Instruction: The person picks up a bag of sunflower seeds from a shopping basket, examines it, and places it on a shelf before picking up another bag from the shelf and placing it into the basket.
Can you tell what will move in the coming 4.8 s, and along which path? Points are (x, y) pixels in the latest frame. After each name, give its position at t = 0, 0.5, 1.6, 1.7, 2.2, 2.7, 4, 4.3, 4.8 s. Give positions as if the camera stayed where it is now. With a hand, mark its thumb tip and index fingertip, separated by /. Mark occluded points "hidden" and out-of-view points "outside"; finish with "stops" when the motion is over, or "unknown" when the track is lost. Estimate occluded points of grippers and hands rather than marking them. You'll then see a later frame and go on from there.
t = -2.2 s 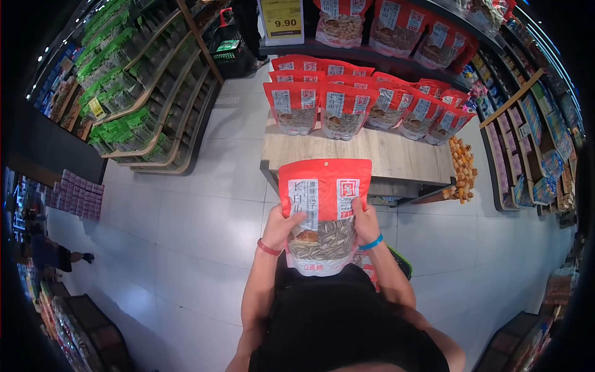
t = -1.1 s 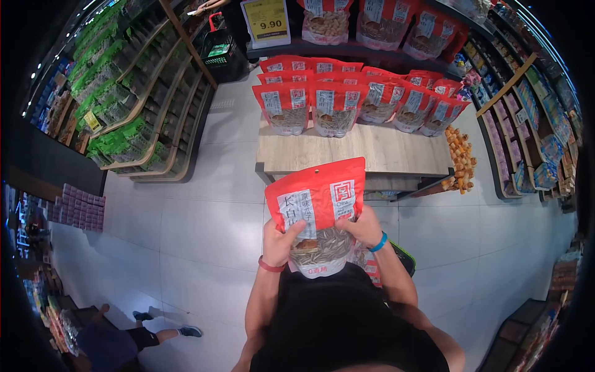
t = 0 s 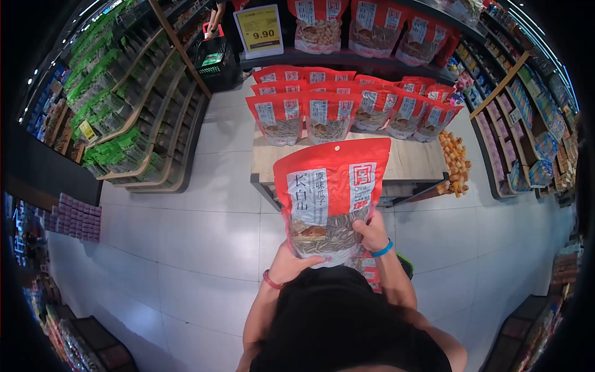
red sunflower seed bag: (330, 200) (323, 194) (295, 164) (296, 160) (289, 151) (283, 164) (378, 127) (383, 126) (378, 128)
left hand: (324, 260)/(319, 233) (314, 250)/(310, 229) (288, 216)/(284, 194) (286, 214)/(283, 191) (276, 205)/(277, 187) (266, 213)/(267, 191) (364, 134)/(359, 125) (372, 129)/(367, 118) (359, 133)/(357, 128)
right hand: (354, 221)/(347, 208) (346, 213)/(339, 202) (310, 214)/(312, 199) (310, 208)/(312, 194) (299, 199)/(304, 185) (297, 191)/(299, 181) (384, 145)/(384, 138) (389, 140)/(390, 133) (385, 140)/(386, 133)

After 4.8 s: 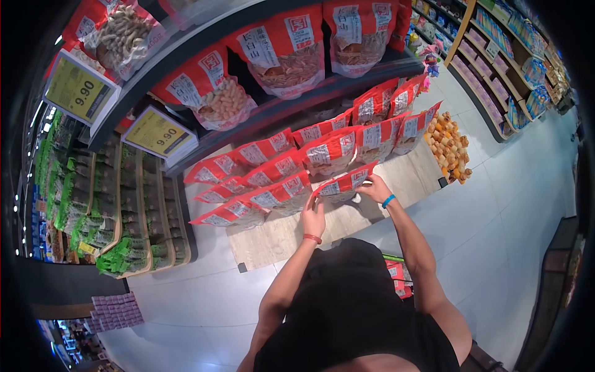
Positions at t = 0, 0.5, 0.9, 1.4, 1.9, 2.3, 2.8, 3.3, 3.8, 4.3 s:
red sunflower seed bag: (341, 186) (338, 180) (336, 176) stops
left hand: (321, 201)/(317, 193) (314, 201)/(314, 192) (312, 201)/(311, 192) (310, 204)/(311, 196) (313, 208)/(315, 200) (315, 214)/(318, 209) (299, 239)/(303, 235) (292, 267)/(296, 266) (281, 307)/(285, 305) (291, 332)/(293, 329)
right hand: (356, 190)/(356, 177) (353, 184)/(352, 174) (350, 181)/(350, 170) (349, 184)/(351, 168) (350, 186)/(352, 169) (349, 187)/(353, 172) (356, 188)/(366, 176) (324, 245)/(332, 252) (294, 279)/(305, 279) (326, 272)/(331, 276)

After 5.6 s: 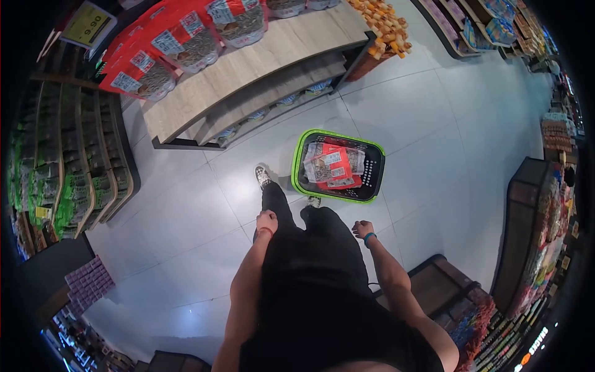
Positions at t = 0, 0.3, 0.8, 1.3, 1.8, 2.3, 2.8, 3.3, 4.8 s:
red sunflower seed bag: (327, 166) (327, 166) (328, 161) (328, 164) (335, 189) (310, 174) (309, 187) (303, 186) (220, 47)
left hand: (272, 214)/(273, 215) (287, 212)/(286, 210) (288, 198)/(281, 188) (287, 195)/(280, 188) (325, 196)/(330, 182) (287, 167)/(292, 167) (292, 209)/(296, 191) (284, 208)/(289, 178) (162, 115)/(190, 91)
right hand: (355, 222)/(353, 226) (358, 235)/(355, 240) (347, 165)/(352, 162) (338, 170)/(338, 167) (359, 187)/(358, 187) (393, 177)/(410, 162) (332, 205)/(331, 193) (325, 213)/(326, 194) (205, 100)/(224, 89)

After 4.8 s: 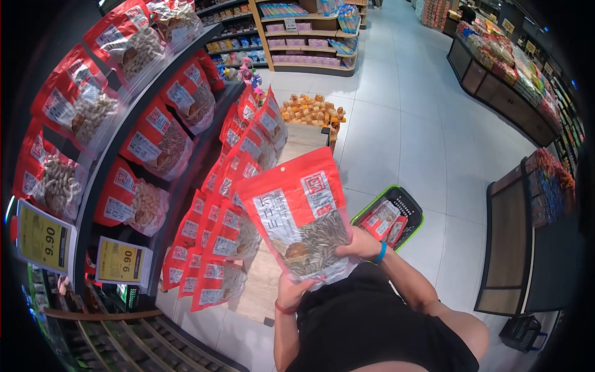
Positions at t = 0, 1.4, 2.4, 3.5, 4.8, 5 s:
red sunflower seed bag: (299, 219) (267, 236) (284, 213) (280, 146) (272, 151) (272, 152)
left hand: (316, 281)/(311, 257) (295, 282)/(289, 264) (290, 242)/(282, 231) (280, 167)/(269, 161) (277, 182)/(268, 178) (278, 183)/(269, 179)
right hand: (335, 250)/(327, 239) (317, 272)/(308, 258) (306, 218)/(297, 211) (293, 147)/(287, 142) (282, 150)/(277, 144) (283, 152)/(278, 144)

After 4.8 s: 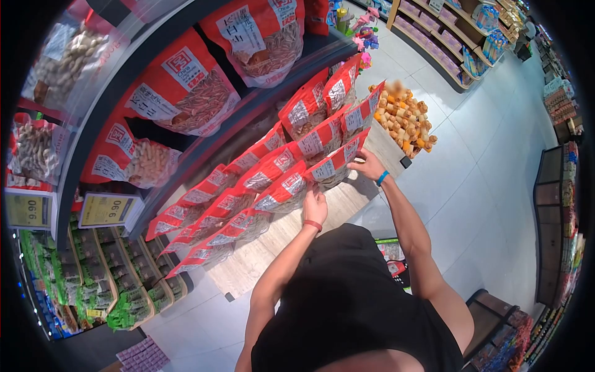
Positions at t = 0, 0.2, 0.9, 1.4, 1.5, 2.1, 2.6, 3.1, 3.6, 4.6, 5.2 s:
red sunflower seed bag: (385, 274) (385, 274) (385, 274) (385, 274) (385, 274) (385, 274) (385, 274) (385, 274) (385, 274) (386, 268) (378, 287)
left hand: (319, 193)/(313, 180) (319, 195)/(313, 182) (317, 196)/(314, 184) (325, 213)/(325, 209) (327, 216)/(327, 212) (313, 254)/(312, 237) (302, 261)/(304, 245) (302, 261)/(305, 246) (304, 257)/(310, 244) (301, 251)/(306, 239) (305, 257)/(311, 247)
right hand: (348, 166)/(347, 151) (347, 167)/(349, 150) (349, 167)/(353, 151) (349, 177)/(354, 168) (346, 184)/(349, 176) (355, 263)/(352, 262) (333, 348)/(330, 348) (344, 337)/(342, 336) (367, 339)/(364, 341) (376, 271)/(376, 273) (388, 299)/(382, 302)

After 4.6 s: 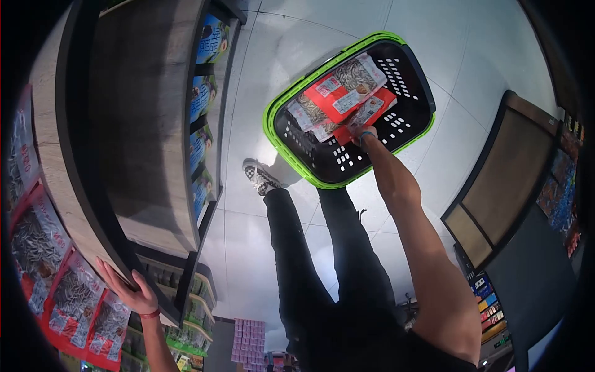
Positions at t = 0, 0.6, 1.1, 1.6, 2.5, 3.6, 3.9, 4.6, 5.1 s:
red sunflower seed bag: (366, 114) (309, 306) outside hidden hidden outside outside outside outside
left hand: (127, 272)/(104, 261) (130, 290)/(103, 286) outside outside outside outside outside outside outside
right hand: (352, 127)/(354, 130) (374, 298)/(359, 309) unknown

